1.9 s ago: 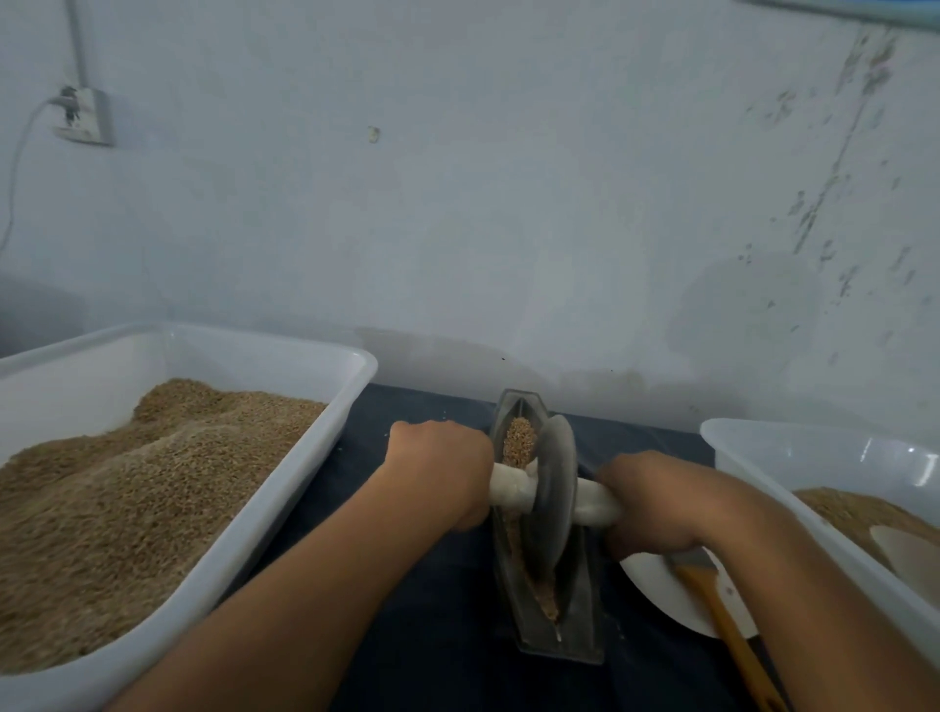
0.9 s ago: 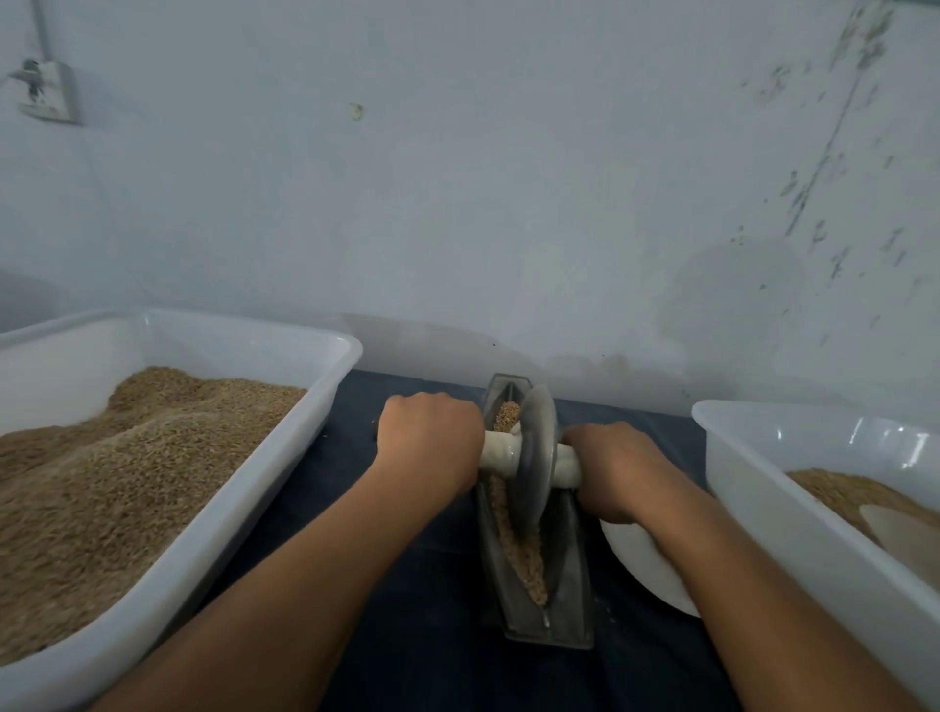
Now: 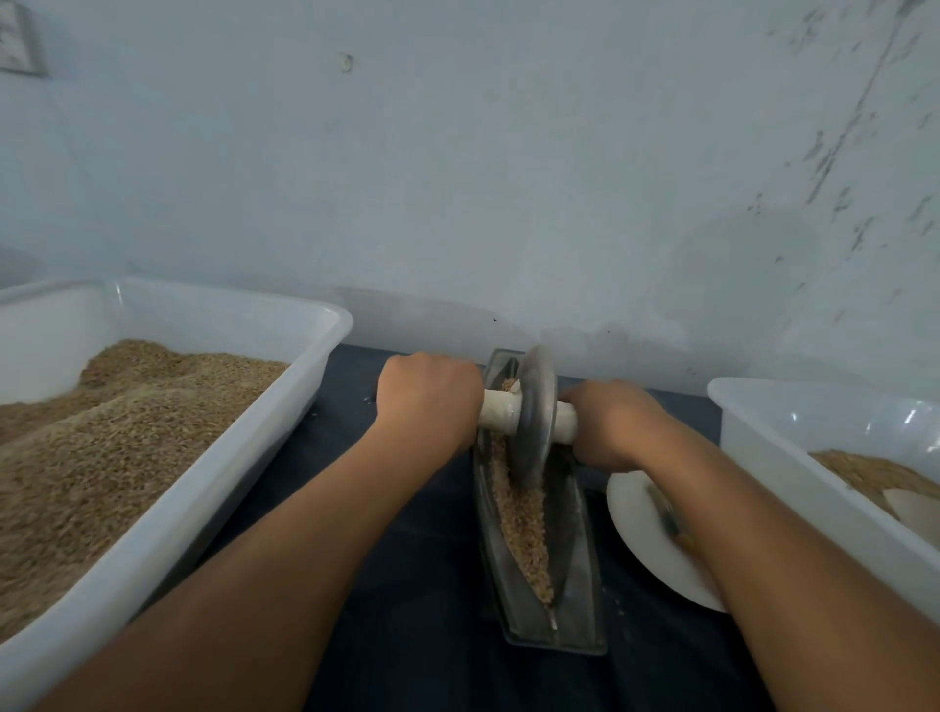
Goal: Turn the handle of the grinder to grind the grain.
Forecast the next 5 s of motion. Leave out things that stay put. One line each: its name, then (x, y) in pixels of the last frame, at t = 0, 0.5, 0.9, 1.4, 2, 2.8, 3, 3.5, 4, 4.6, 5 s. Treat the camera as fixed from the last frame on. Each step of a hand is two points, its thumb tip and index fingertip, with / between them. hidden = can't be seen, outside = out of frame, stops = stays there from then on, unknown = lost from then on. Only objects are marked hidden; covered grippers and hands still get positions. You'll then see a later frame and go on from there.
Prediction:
metal grinding wheel with axle handle: (535, 417) (535, 427) (535, 439) (520, 456) (536, 470) (546, 478) (542, 478) (545, 480) (542, 481) (537, 460) (539, 446)
left hand: (452, 418)/(456, 393) (451, 427)/(455, 400) (449, 442)/(453, 415) (446, 477)/(442, 442) (455, 496)/(445, 451) (458, 502)/(443, 451) (456, 507)/(444, 458) (456, 513)/(432, 461) (449, 518)/(436, 471) (451, 481)/(447, 441) (449, 451)/(449, 419)
right hand: (571, 443)/(557, 426) (580, 452)/(566, 430) (585, 459)/(578, 434) (588, 470)/(581, 435) (590, 513)/(593, 474) (602, 539)/(604, 497) (601, 534)/(604, 493) (603, 532)/(606, 490) (599, 535)/(607, 492) (585, 491)/(579, 453) (578, 480)/(573, 425)

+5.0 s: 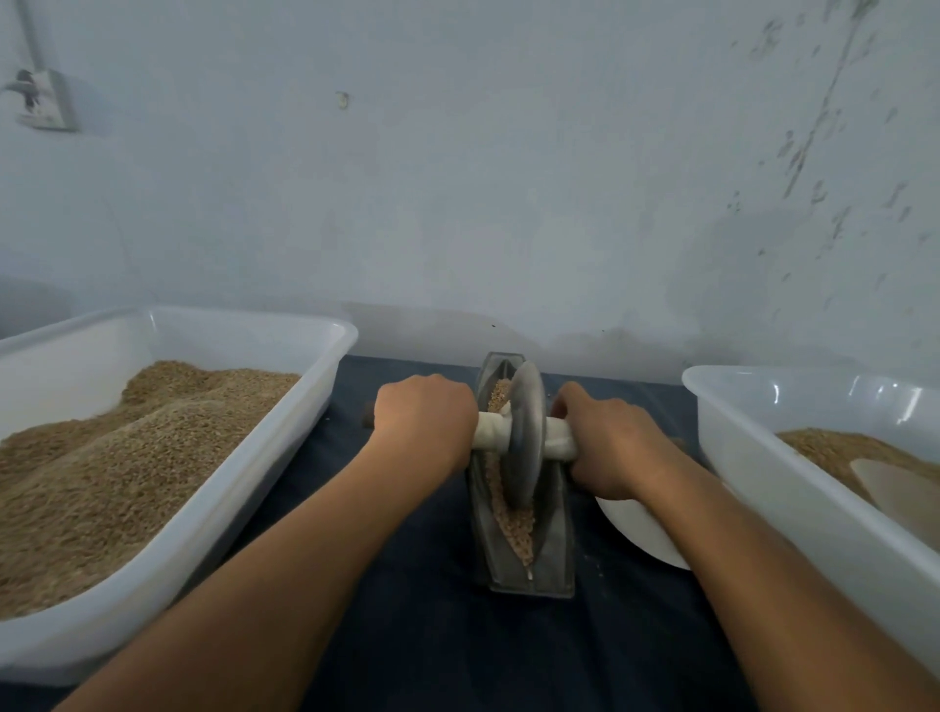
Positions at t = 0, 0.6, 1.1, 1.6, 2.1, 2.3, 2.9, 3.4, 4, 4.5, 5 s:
metal grinding wheel with axle handle: (526, 435) (519, 423) (522, 415) (521, 409) (524, 406) (523, 409) (523, 422) (522, 433) (524, 445) (525, 449) (527, 439)
left hand: (445, 442)/(444, 415) (446, 426)/(446, 406) (446, 418)/(451, 398) (446, 413)/(452, 393) (452, 408)/(453, 388) (447, 411)/(450, 391) (442, 422)/(445, 404) (441, 437)/(443, 412) (442, 456)/(445, 422) (446, 462)/(443, 428) (440, 446)/(443, 419)
right hand: (563, 463)/(556, 414) (562, 445)/(536, 379) (561, 436)/(526, 378) (553, 439)/(521, 382) (557, 438)/(523, 382) (553, 432)/(523, 380) (556, 446)/(521, 387) (558, 455)/(530, 401) (557, 465)/(532, 410) (554, 465)/(536, 414) (555, 452)/(541, 405)

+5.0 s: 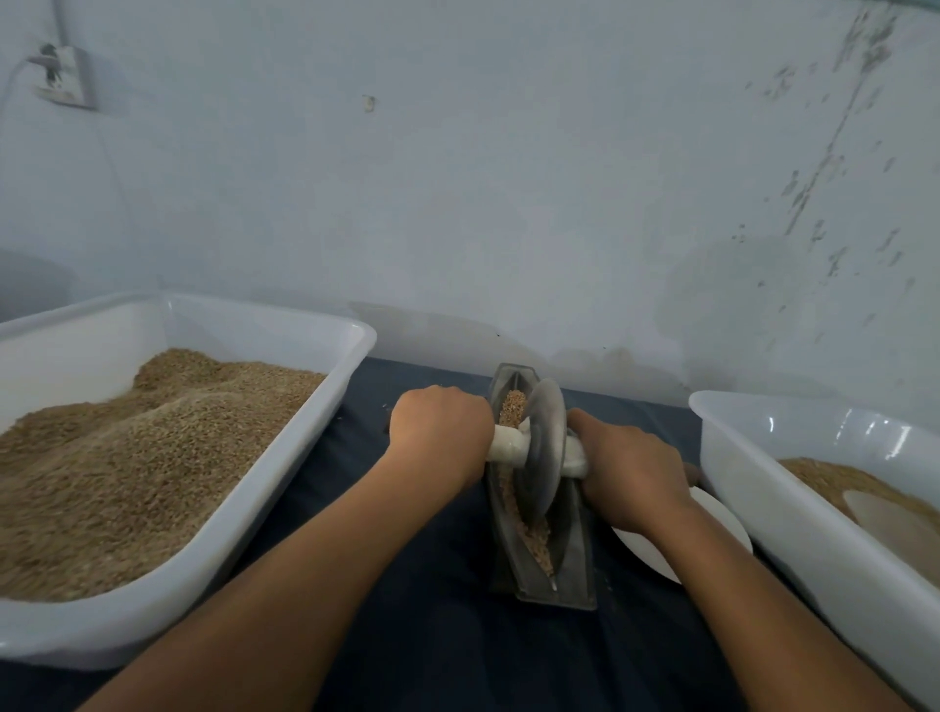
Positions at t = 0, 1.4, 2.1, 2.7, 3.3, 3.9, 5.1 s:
metal grinding wheel with axle handle: (543, 451) (540, 431) (543, 443) (547, 456) (547, 453) (541, 435) (544, 450)
left hand: (459, 452)/(462, 426) (459, 432)/(465, 409) (464, 448)/(466, 420) (459, 462)/(463, 427) (463, 461)/(467, 427) (469, 437)/(473, 419) (466, 451)/(469, 417)
right hand: (569, 465)/(559, 419) (574, 453)/(543, 400) (567, 450)/(555, 412) (574, 463)/(563, 431) (571, 464)/(564, 430) (572, 447)/(555, 405) (571, 460)/(567, 441)

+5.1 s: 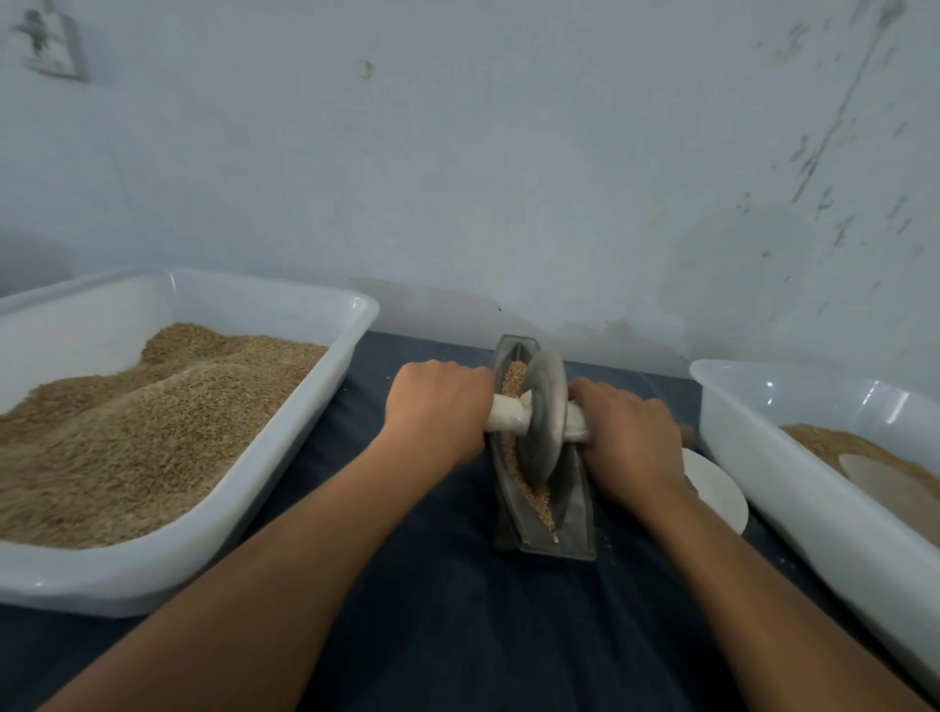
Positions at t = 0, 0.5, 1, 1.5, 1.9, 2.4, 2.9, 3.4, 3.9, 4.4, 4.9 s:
metal grinding wheel with axle handle: (545, 417) (545, 417) (543, 414) (543, 409) (540, 402) (540, 390) (537, 386) (537, 399) (540, 412) (545, 421) (538, 410)
left hand: (468, 419)/(471, 386) (471, 417)/(473, 387) (472, 407)/(474, 387) (468, 408)/(473, 389) (469, 402)/(472, 385) (475, 389)/(480, 370) (473, 389)/(476, 368) (470, 398)/(475, 377) (470, 409)/(473, 390) (472, 425)/(469, 398) (471, 413)/(471, 391)
right hand: (572, 426)/(567, 408) (571, 421)/(566, 405) (574, 423)/(568, 399) (569, 416)/(566, 398) (571, 407)/(563, 388) (566, 411)/(551, 375) (562, 407)/(552, 366) (565, 414)/(551, 375) (573, 420)/(565, 393) (579, 432)/(571, 409) (569, 415)/(557, 386)

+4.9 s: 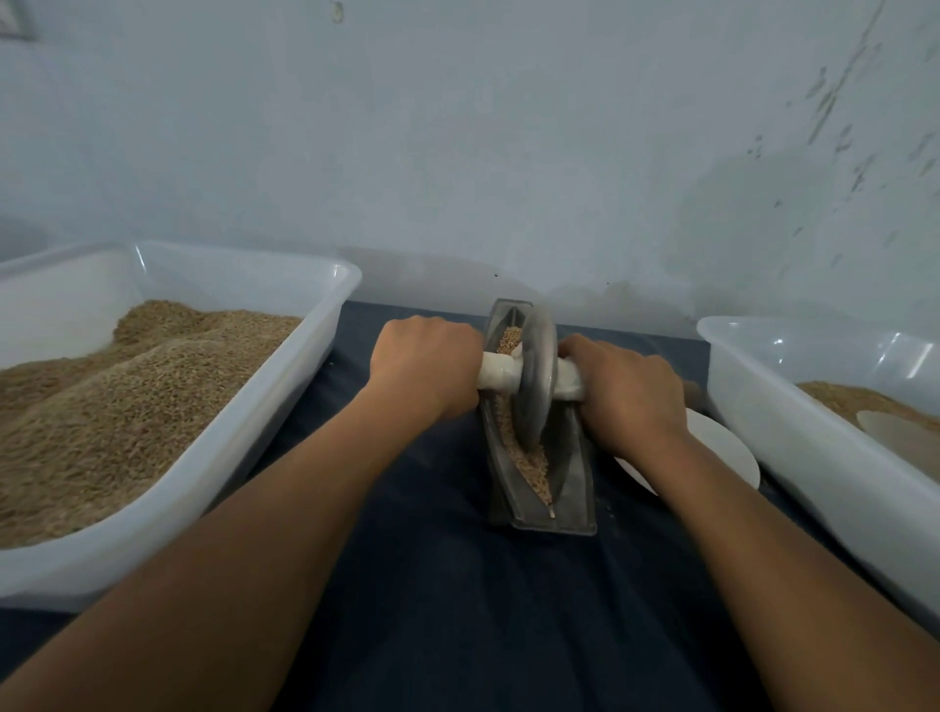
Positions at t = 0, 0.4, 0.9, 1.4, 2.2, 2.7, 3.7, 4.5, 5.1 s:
metal grinding wheel with axle handle: (535, 376) (537, 369) (535, 371) (547, 387) (564, 406) (551, 392) (535, 359) (534, 342) (536, 352)
left hand: (464, 381)/(463, 358) (466, 372)/(465, 349) (462, 379)/(461, 353) (465, 406)/(463, 370) (470, 420)/(470, 381) (460, 404)/(461, 374) (458, 364)/(465, 340) (463, 338)/(470, 321) (458, 349)/(467, 325)
right hand: (568, 380)/(555, 350) (572, 372)/(554, 345) (571, 387)/(550, 344) (585, 427)/(574, 343) (612, 458)/(597, 403) (590, 441)/(575, 404) (576, 386)/(570, 361) (570, 381)/(552, 345) (573, 376)/(566, 358)

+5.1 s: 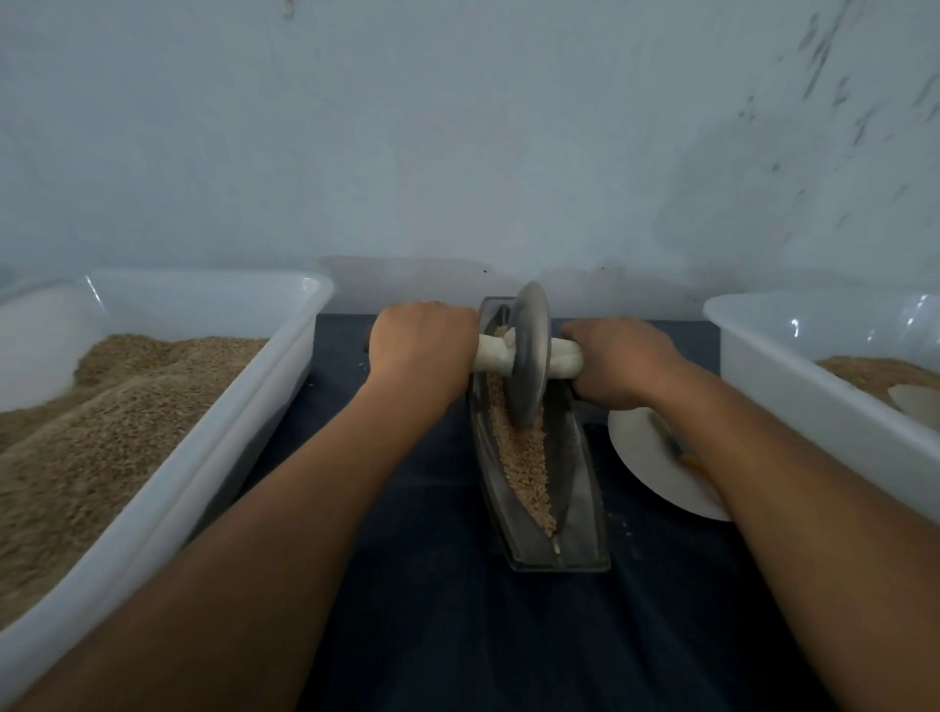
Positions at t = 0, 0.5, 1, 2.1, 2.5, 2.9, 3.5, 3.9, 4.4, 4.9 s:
metal grinding wheel with axle handle: (529, 355) (529, 371) (533, 385) (544, 403) (532, 387) (525, 375) (525, 364) (526, 357) (524, 360) (527, 371)
left hand: (444, 361)/(451, 333) (444, 387)/(449, 350) (449, 408)/(448, 373) (454, 424)/(451, 392) (449, 400)/(450, 374) (444, 391)/(450, 361) (443, 377)/(448, 351) (446, 368)/(454, 344) (446, 370)/(452, 344) (442, 388)/(448, 354)
right hand: (571, 377)/(562, 358) (579, 393)/(576, 372) (582, 413)/(572, 389) (588, 452)/(572, 422) (579, 410)/(568, 379) (575, 390)/(538, 336) (567, 384)/(523, 328) (568, 386)/(526, 333) (557, 377)/(524, 337) (569, 387)/(541, 360)

